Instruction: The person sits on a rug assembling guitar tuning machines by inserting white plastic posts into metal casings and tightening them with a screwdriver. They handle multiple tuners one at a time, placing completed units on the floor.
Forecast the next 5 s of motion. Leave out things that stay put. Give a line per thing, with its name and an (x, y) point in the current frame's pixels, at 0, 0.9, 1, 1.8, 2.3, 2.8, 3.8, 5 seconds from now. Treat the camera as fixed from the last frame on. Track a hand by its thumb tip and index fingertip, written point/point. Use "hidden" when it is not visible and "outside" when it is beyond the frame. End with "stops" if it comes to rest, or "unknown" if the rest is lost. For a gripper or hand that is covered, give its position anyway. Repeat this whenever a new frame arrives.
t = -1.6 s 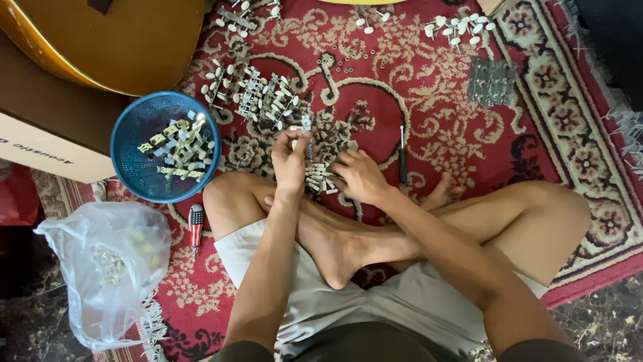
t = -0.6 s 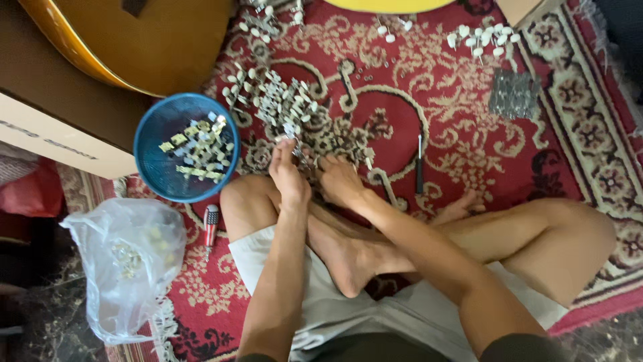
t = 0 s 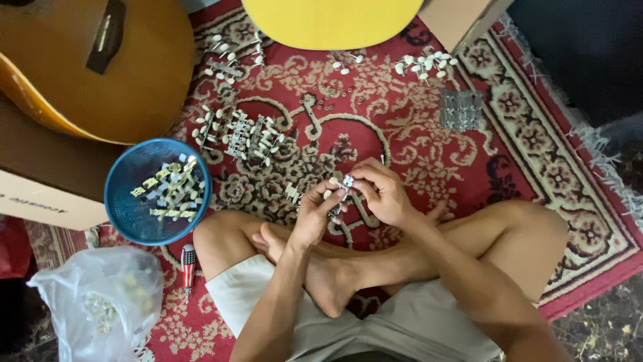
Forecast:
metal guitar tuning machine with white knobs: (340, 192) (344, 185) (335, 181) (305, 177) (315, 175) (321, 169) (317, 167) (329, 180)
left hand: (344, 191)/(343, 192) (349, 188)/(345, 186) (339, 183)/(335, 182) (307, 174)/(303, 176) (322, 176)/(321, 174) (328, 172)/(325, 170) (324, 170)/(323, 167) (334, 180)/(330, 178)
right hand: (351, 179)/(348, 176) (351, 184)/(352, 176) (354, 178)/(353, 169) (352, 179)/(354, 175) (341, 108)/(340, 102) (321, 89)/(318, 85) (361, 161)/(364, 156) (343, 179)/(343, 172)

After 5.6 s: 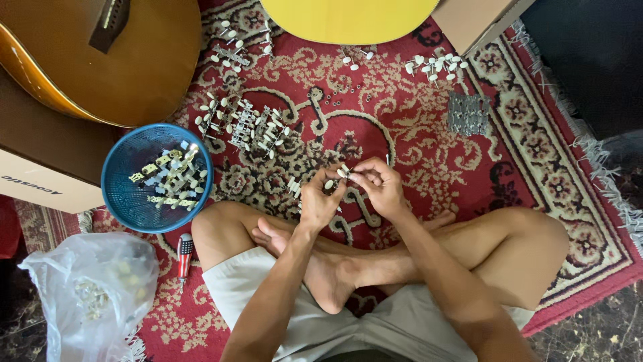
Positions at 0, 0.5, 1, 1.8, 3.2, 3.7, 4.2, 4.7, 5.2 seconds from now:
metal guitar tuning machine with white knobs: (338, 177) (340, 178) (340, 177) (322, 173) (333, 175) (334, 175) (334, 176) (333, 176) (328, 174)
black-handled screwdriver: (388, 161) (388, 161) (388, 161) hidden hidden hidden hidden hidden (376, 183)
left hand: (344, 181)/(343, 177) (350, 180)/(347, 177) (346, 180)/(344, 178) (326, 172)/(324, 172) (338, 176)/(336, 174) (336, 176)/(335, 174) (339, 177)/(337, 173) (338, 176)/(337, 176) (331, 175)/(330, 174)
right hand: (355, 177)/(357, 170) (354, 177)/(355, 169) (355, 175)/(351, 168) (369, 164)/(369, 161) (343, 176)/(342, 170) (347, 174)/(348, 167) (346, 174)/(347, 170) (345, 172)/(347, 171) (371, 197)/(381, 185)

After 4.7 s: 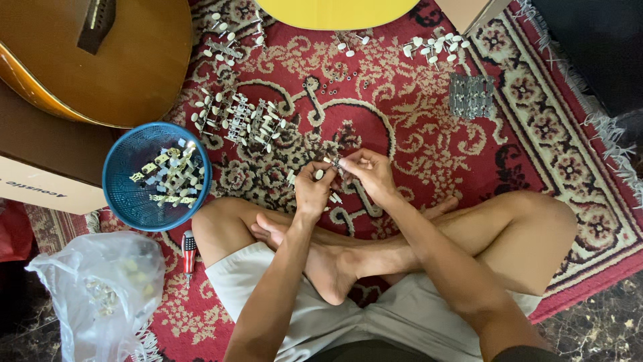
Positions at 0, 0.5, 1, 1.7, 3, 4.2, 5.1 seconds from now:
black-handled screwdriver: hidden (375, 173) (369, 181) (362, 181) (367, 187) stops
right hand: (342, 163)/(344, 162) (370, 187)/(381, 174) (362, 186)/(362, 173) (358, 181)/(358, 172) (361, 190)/(362, 188) (361, 192)/(361, 190) (361, 194)/(366, 184)

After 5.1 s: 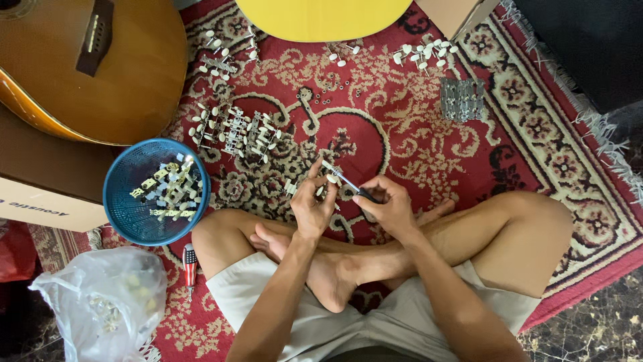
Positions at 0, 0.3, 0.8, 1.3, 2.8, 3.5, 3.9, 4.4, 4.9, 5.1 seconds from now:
left hand: (329, 182)/(330, 181) (329, 182)/(331, 182) (329, 182)/(331, 182) (329, 183)/(331, 182) (332, 178)/(333, 165) (343, 181)/(348, 165) (335, 181)/(341, 173) stops
right hand: (356, 199)/(361, 190) (355, 202)/(362, 186) (357, 203)/(364, 188) (358, 199)/(363, 189) (358, 191)/(354, 181) (360, 198)/(365, 199) (356, 202)/(360, 197) (352, 201)/(355, 201) (348, 205)/(354, 194) (352, 206)/(347, 196)

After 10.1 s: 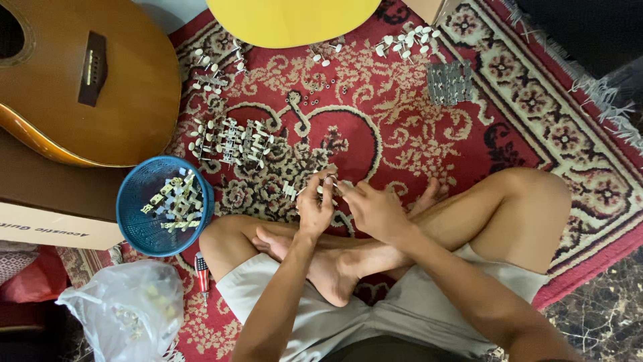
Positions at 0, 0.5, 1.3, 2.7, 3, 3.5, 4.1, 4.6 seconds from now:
metal guitar tuning machine with white knobs: (325, 186) (325, 184) (323, 185) (317, 188) (318, 196) (320, 215) (302, 197) (248, 147)
black-handled screwdriver: (351, 195) (350, 196) (347, 190) (371, 194) (375, 196) (372, 203) (362, 209) (364, 197)
left hand: (328, 177)/(335, 169) (327, 177)/(335, 170) (324, 177)/(332, 172) (320, 174)/(326, 168) (321, 193)/(312, 175) (312, 192)/(316, 191) (312, 197)/(306, 187) (272, 149)/(256, 144)
right hand: (349, 198)/(333, 180) (342, 199)/(339, 185) (352, 195)/(335, 179) (363, 182)/(355, 190) (368, 183)/(361, 189) (363, 192)/(360, 199) (355, 202)/(355, 211) (355, 193)/(355, 201)

